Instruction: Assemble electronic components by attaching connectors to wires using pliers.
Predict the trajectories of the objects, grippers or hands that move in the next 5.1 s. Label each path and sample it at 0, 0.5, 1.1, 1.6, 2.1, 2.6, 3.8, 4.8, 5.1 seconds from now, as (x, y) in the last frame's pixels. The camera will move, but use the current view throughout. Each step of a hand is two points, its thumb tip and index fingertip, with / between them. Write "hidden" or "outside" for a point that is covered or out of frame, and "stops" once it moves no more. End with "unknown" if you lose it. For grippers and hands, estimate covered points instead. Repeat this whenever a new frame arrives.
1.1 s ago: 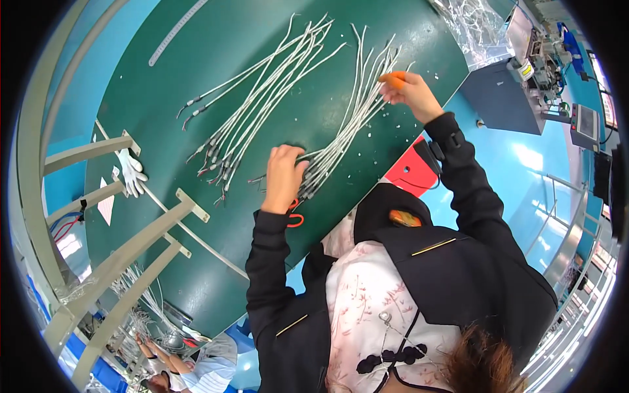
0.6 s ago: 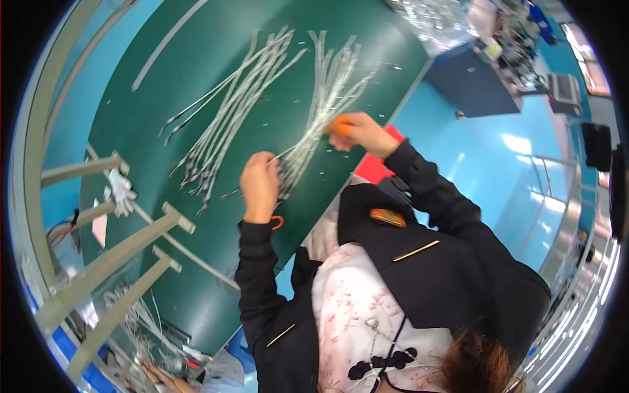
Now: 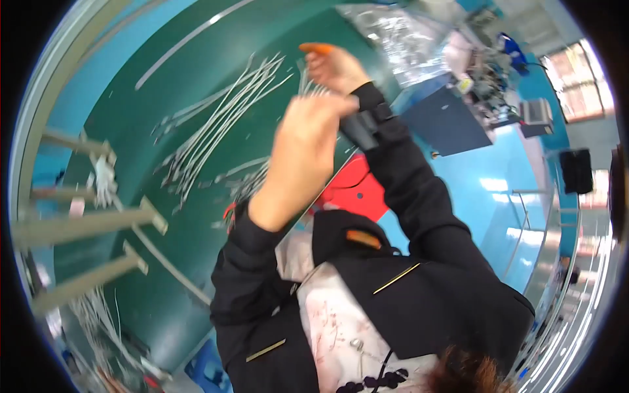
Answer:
orange-handled scissors: (230, 210) (230, 210) (230, 210) (230, 210) (230, 210) (240, 216) (331, 151) (296, 124) (245, 175)
single white wire with connector: hidden hidden hidden hidden hidden hidden hidden (272, 150) (223, 156)
left hand: (329, 114)/(345, 99) (183, 136)/(186, 128) (154, 157)/(156, 152) (151, 165)/(152, 158) (165, 169)/(167, 163) (232, 220)/(227, 215) (262, 169)/(260, 167) (237, 229)/(237, 227) (207, 244)/(206, 238)
right hand: (317, 44)/(305, 43) (222, 217)/(210, 213) (207, 245)/(206, 224) (203, 220)/(199, 210) (220, 203)/(215, 199) (268, 203)/(264, 196) (320, 160)/(317, 160) (282, 117)/(282, 115) (233, 185)/(227, 168)

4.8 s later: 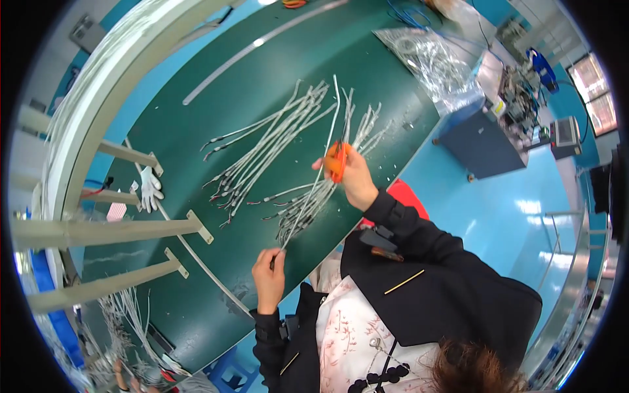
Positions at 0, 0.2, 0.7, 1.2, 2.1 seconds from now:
orange-handled scissors: (338, 160) (285, 217) (252, 270) (205, 317) (251, 278)
single white wire with connector: (316, 183) (273, 191) (204, 272) (227, 271) (254, 274)
left hand: (280, 253)/(280, 251) (251, 265)/(251, 260) (187, 258)/(193, 241) (231, 271)/(233, 259) (252, 277)/(252, 269)
right hand: (325, 153)/(324, 150) (283, 217)/(277, 202) (263, 258)/(255, 245) (237, 276)/(210, 241) (275, 256)/(253, 227)

